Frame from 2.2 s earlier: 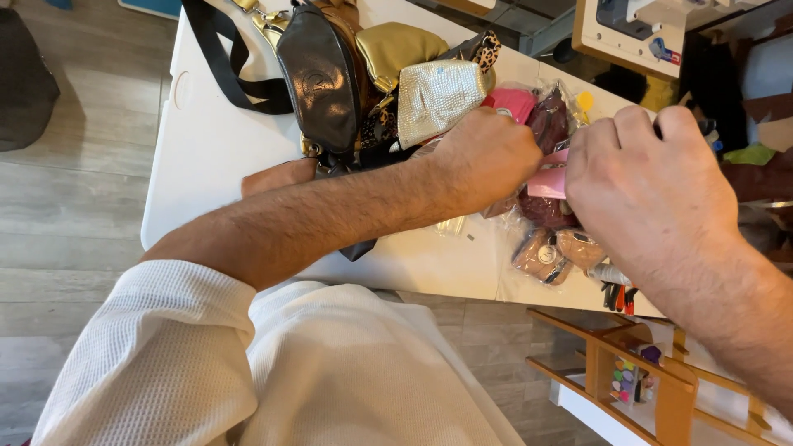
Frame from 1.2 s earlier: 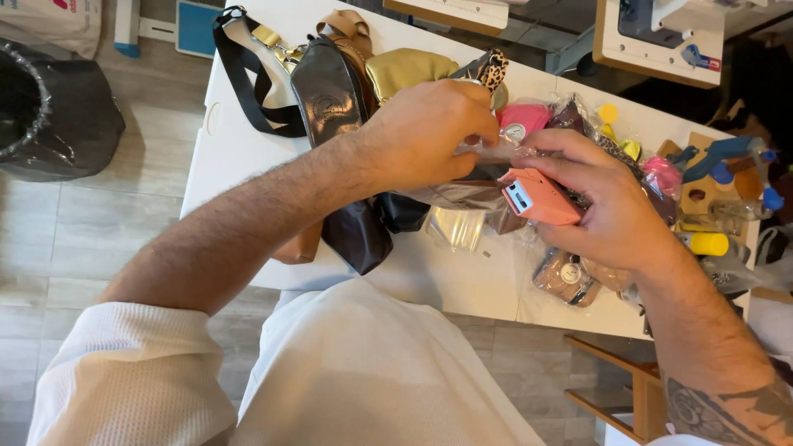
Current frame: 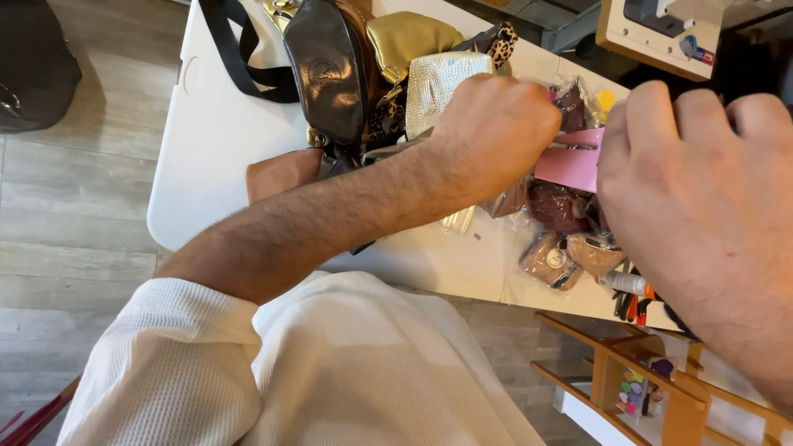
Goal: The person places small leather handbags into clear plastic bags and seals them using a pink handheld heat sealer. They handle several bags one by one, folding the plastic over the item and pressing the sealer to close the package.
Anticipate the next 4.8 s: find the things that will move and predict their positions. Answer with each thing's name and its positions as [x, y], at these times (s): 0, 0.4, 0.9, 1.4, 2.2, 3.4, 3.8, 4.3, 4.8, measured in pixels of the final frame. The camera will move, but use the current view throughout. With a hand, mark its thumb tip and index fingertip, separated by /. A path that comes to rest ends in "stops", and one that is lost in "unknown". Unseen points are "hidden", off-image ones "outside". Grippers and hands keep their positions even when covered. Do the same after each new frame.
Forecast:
pink handheld sealer: [572, 161] [580, 161] [579, 165] [579, 230] [605, 200] [573, 199] [572, 196] [573, 195] [554, 193]
brown zippered pouch in clear plastic: [403, 149] [408, 152] [413, 155] [489, 200] [513, 192] [511, 198] [521, 202] [518, 201] [506, 205]
left hand: [525, 128]/[522, 135] [527, 136]/[532, 139] [540, 150]/[531, 160] [514, 161]/[504, 168] [524, 171]/[539, 144] [516, 173]/[514, 180] [516, 172]/[499, 185] [528, 176]/[547, 173] [510, 178]/[562, 155]
right hand: [654, 115]/[651, 129] [673, 136]/[666, 147] [584, 117]/[651, 146] [560, 243]/[552, 191] [570, 228]/[563, 174] [597, 217]/[619, 164] [607, 205]/[618, 164] [624, 175]/[632, 190] [604, 182]/[617, 201]

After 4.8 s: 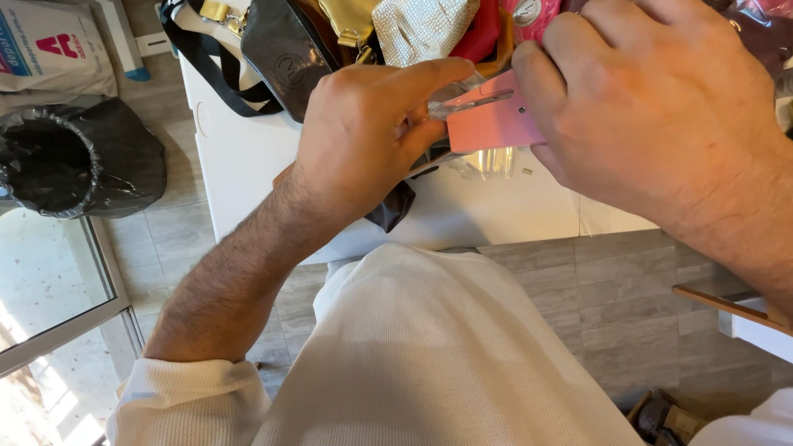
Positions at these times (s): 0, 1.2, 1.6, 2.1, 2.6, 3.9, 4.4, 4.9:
pink handheld sealer: [493, 116] [539, 137] [569, 83] [585, 74] [526, 100] [649, 96] [516, 198] [521, 198]
brown zippered pouch in clear plastic: [430, 155] [448, 143] [443, 142] [436, 126] [462, 145] [447, 146] [399, 127] [393, 199]
left hand: [430, 120]/[467, 70] [465, 122]/[471, 32] [424, 141]/[405, 110] [420, 115]/[391, 119] [399, 121]/[410, 123] [427, 122]/[401, 126] [403, 98]/[396, 104] [395, 117]/[402, 116]
right hand: [557, 76]/[575, 95] [509, 163]/[480, 144] [516, 129]/[488, 89] [529, 115]/[527, 125] [490, 96]/[544, 40] [677, 96]/[705, 21] [514, 212]/[531, 191] [478, 162]/[477, 146]

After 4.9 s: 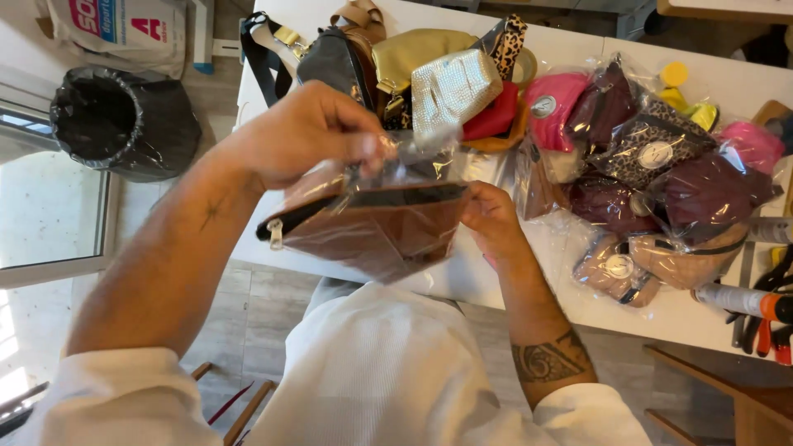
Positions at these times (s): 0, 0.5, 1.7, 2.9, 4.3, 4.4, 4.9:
brown zippered pouch in clear plastic: [372, 225] [345, 264] [625, 162] [569, 187] stops
clear plastic bag: hidden hidden hidden hidden [491, 238] [465, 234] [313, 207]
left hand: [380, 151]/[388, 152] [355, 213]/[384, 231] [439, 279]/[434, 275] [368, 289]/[373, 275] [414, 245]/[435, 232] [404, 253]/[423, 225] [297, 241]/[283, 216]
right hand: [456, 217]/[460, 204] [384, 263]/[381, 245] [650, 200]/[663, 209] [457, 220]/[455, 213] [510, 242]/[503, 236] [510, 228]/[506, 217] [422, 228]/[440, 223]

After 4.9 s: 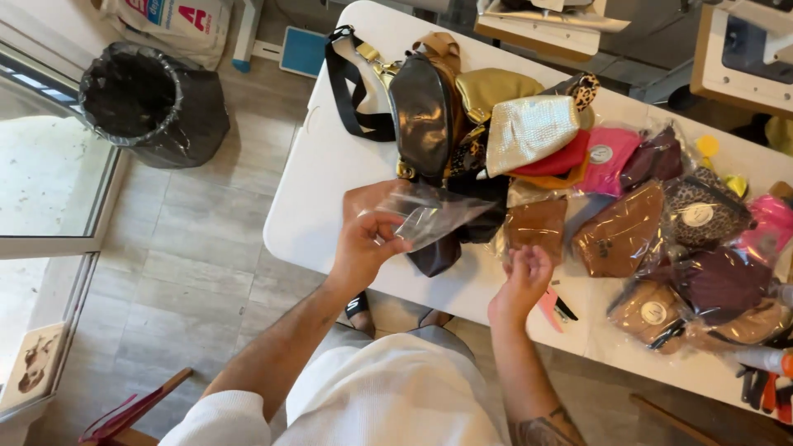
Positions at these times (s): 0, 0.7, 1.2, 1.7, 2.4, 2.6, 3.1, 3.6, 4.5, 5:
clear plastic bag: [434, 217] [383, 212] [318, 150] [315, 171] [386, 167] [404, 152] [402, 122] [390, 132] [362, 130] [348, 130]
dark brown leather pouch: [434, 248] [434, 248] [434, 248] [434, 248] [434, 248] [434, 248] [434, 248] [432, 239] [387, 242] [378, 237]
left hand: [412, 247]/[401, 222] [367, 187]/[355, 169] [349, 200]/[365, 196] [308, 258]/[320, 263] [348, 131]/[334, 129] [408, 241]/[408, 203] [372, 127]/[381, 125] [361, 168]/[371, 168] [360, 166]/[367, 171] [366, 170]/[372, 173]
right hand: [521, 252]/[537, 250] [430, 191]/[430, 182] [362, 160]/[361, 157] [356, 123]/[319, 117] [436, 161]/[416, 131] [442, 152]/[425, 127] [398, 196]/[397, 183] [435, 242]/[446, 226] [423, 263]/[424, 252] [412, 253]/[411, 244]

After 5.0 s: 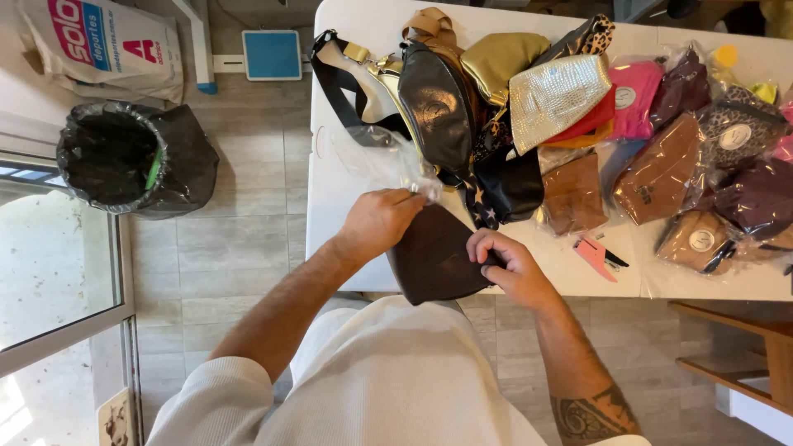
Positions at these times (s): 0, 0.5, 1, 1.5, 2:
clear plastic bag: [384, 164] [354, 181] [359, 179] [341, 192] [364, 183]
dark brown leather pouch: [436, 256] [421, 243] [410, 244] [385, 244] [382, 273]
left hand: [415, 201]/[420, 201] [420, 221]/[424, 221] [382, 226]/[384, 212] [364, 224]/[312, 215] [357, 231]/[365, 214]
right hand: [484, 271]/[482, 264] [465, 266]/[464, 259] [443, 282]/[445, 228] [412, 285]/[401, 246] [425, 310]/[417, 281]

